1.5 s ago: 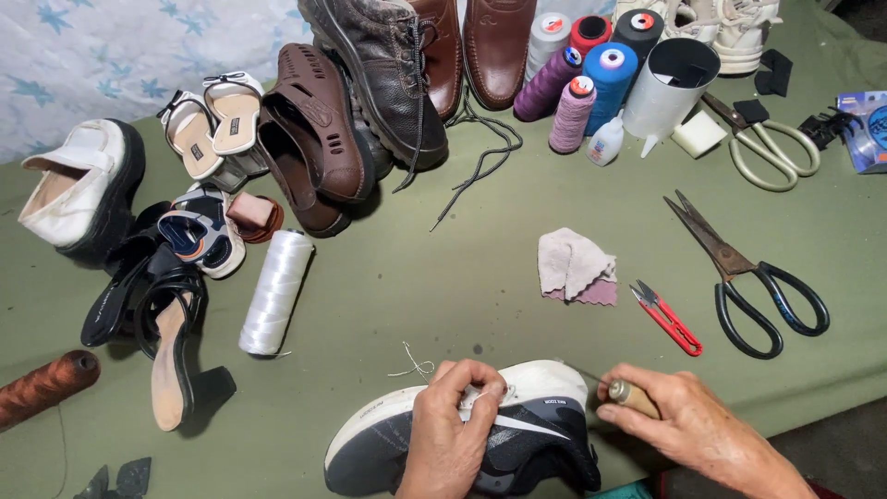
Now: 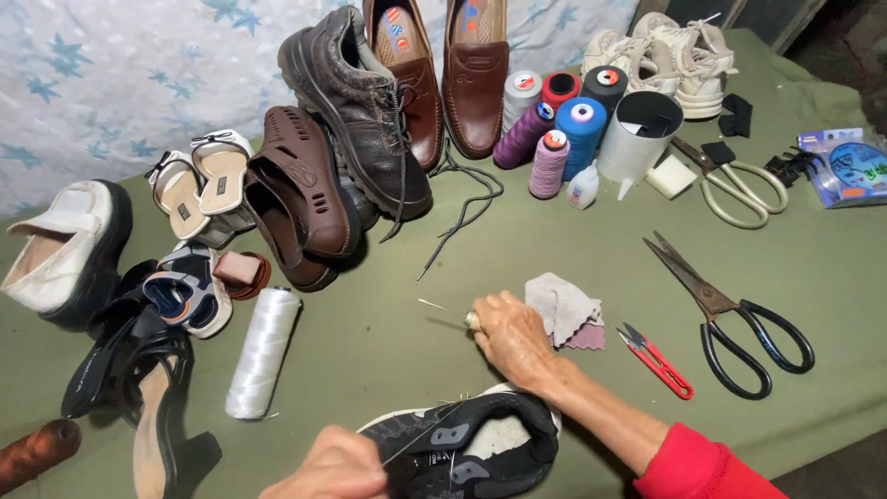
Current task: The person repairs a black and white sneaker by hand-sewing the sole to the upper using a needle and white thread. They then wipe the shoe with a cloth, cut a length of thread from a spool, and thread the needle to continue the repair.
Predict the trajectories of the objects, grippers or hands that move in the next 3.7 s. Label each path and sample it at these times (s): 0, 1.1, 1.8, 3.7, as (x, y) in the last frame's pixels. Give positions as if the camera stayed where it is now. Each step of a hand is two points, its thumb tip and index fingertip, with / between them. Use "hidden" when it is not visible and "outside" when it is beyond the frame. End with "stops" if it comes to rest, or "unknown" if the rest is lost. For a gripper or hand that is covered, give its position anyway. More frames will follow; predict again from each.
black and white sneaker: (464, 446) (464, 446) (420, 437) (393, 474)
wooden-handled awl: (471, 320) (471, 327) hidden (482, 349)
red thread snips: (657, 362) (657, 362) (657, 362) (631, 348)
length of white thread: (419, 437) (398, 366) hidden (216, 495)
left hand: (357, 498)/(387, 479) (394, 463)/(354, 409) (462, 413)/(426, 369) outside/(157, 488)
right hand: (476, 325)/(484, 327) (444, 348)/(450, 350) (617, 162)/(635, 167) (620, 356)/(642, 328)

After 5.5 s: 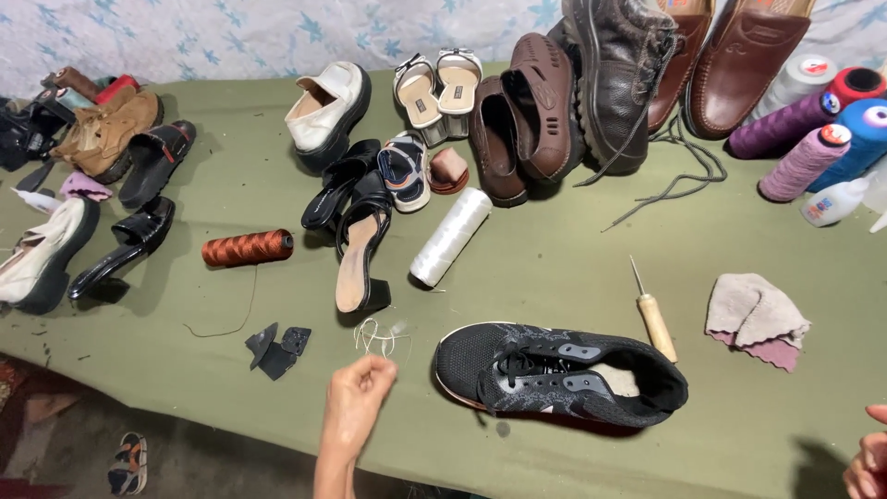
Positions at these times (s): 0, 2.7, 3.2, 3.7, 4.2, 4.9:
black and white sneaker: (557, 377) (557, 377) (557, 377) (557, 377) (557, 377) (532, 367)
red thread snips: hidden hidden hidden hidden (749, 373) (698, 305)
left hand: (391, 367)/(394, 380) (433, 491)/(440, 493) outside outside unknown

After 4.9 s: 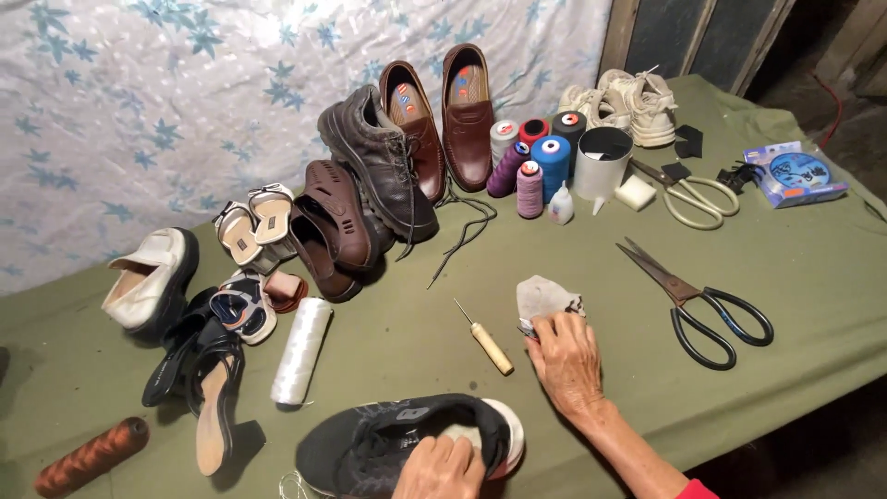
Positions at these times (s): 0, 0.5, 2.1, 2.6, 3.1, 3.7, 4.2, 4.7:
black and white sneaker: (409, 441) (407, 379) hidden hidden (448, 342) (447, 347) (465, 337) (438, 345)
pale pink cloth rag: (547, 299) (597, 292) (530, 215) (543, 250) (558, 281) (551, 255) (527, 291) (536, 331)
red thread snips: (528, 333) (590, 334) stops
left hand: (467, 449)/(464, 464) (468, 424)/(434, 439) unknown
right hand: (531, 343)/(537, 327) (533, 309)/(546, 288) (542, 223)/(522, 189) (549, 247)/(541, 223) (548, 268)/(544, 249) (540, 250)/(543, 225) (533, 297)/(516, 265) (536, 332)/(520, 306)

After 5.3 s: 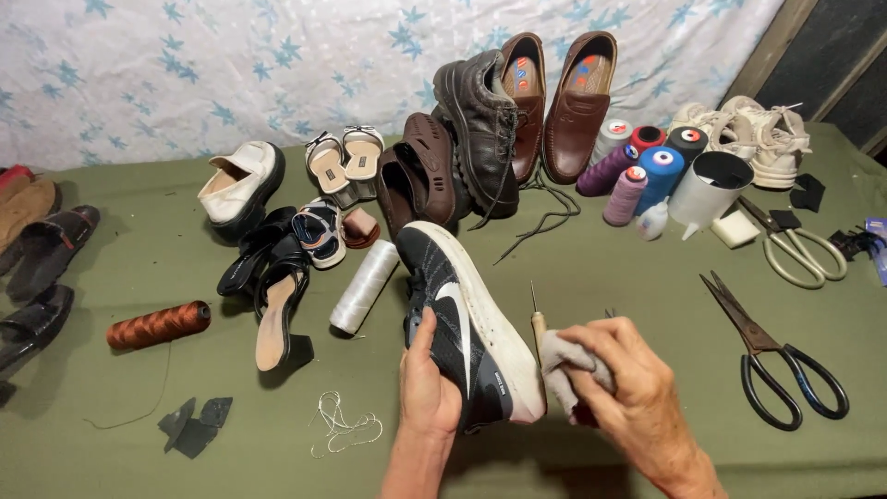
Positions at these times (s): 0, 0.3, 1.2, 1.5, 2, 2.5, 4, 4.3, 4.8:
black and white sneaker: (468, 330) (476, 325) (448, 315) (436, 314) (434, 318) (440, 325) (473, 344) hidden hidden
pale pink cloth rag: (570, 367) (600, 342) (524, 392) (520, 377) (517, 396) (567, 363) (588, 276) (567, 270) (611, 298)
left hand: (428, 309)/(445, 300) (439, 316)/(449, 299) (443, 341)/(446, 318) (440, 344)/(441, 320) (429, 343)/(428, 316) (417, 342)/(416, 314) (497, 412)/(471, 393) unknown
right hand: (572, 366)/(561, 335) (602, 348)/(596, 316) (520, 369)/(514, 353) (508, 353)/(499, 338) (511, 356)/(497, 343) (550, 348)/(530, 336) (590, 285)/(580, 250) (587, 276)/(573, 243) (613, 287)/(595, 266)

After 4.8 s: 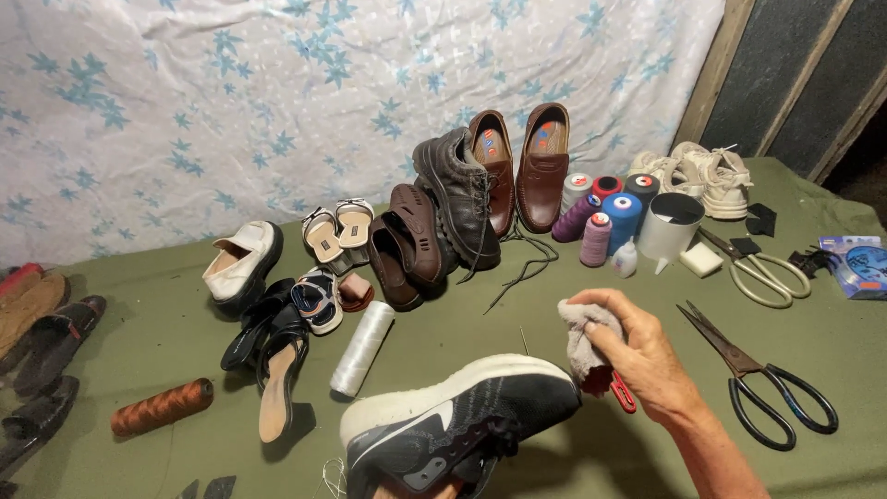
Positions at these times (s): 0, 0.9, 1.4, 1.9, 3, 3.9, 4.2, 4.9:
black and white sneaker: hidden (449, 460) (450, 457) (469, 461) (480, 437) (486, 450) (488, 456) (488, 457)
pale pink cloth rag: (589, 340) (561, 455) (496, 425) (556, 330) (551, 390) (561, 418) (566, 430) (570, 412)
right hand: (589, 329)/(571, 311) (565, 451)/(550, 430) (525, 434)/(506, 408) (567, 345)/(543, 317) (522, 387)/(535, 378) (549, 393)/(531, 377) (557, 399)/(537, 383) (553, 395)/(538, 382)

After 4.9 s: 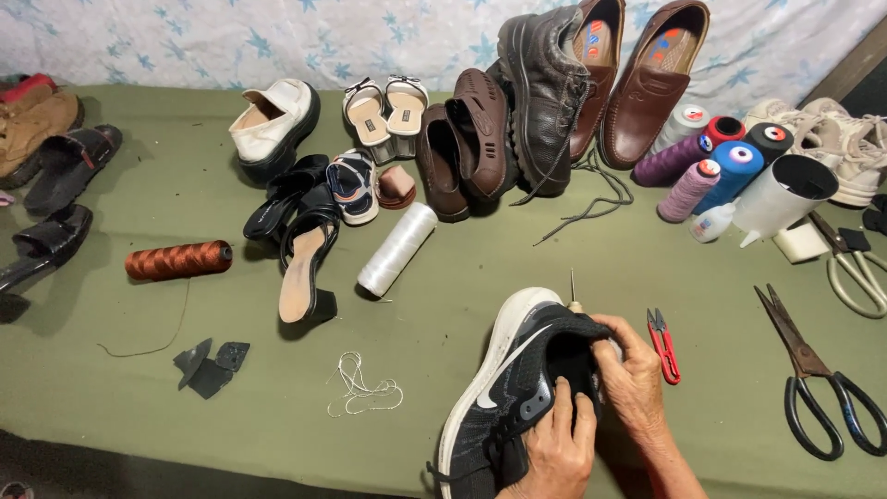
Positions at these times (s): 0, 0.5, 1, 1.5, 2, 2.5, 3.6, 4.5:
black and white sneaker: (516, 388) (522, 391) (539, 385) (488, 381) (471, 359) (462, 361) (476, 353) (478, 361)
pale pink cloth rag: (607, 363) (602, 396) (612, 407) (593, 402) (586, 395) (622, 318) hidden hidden
left hand: (576, 418)/(579, 396) (549, 424)/(552, 417) (512, 406)/(510, 374) (460, 316)/(470, 312) (484, 310)/(481, 300) (486, 312)/(468, 313) (512, 330)/(511, 332) (469, 361)/(487, 325)
right hand: (599, 344)/(585, 327) (606, 349)/(594, 335) (626, 364)/(613, 345) (588, 355)/(583, 348) (571, 348)/(575, 342) (514, 326)/(538, 297) (535, 308)/(536, 308) (539, 307)/(544, 311)

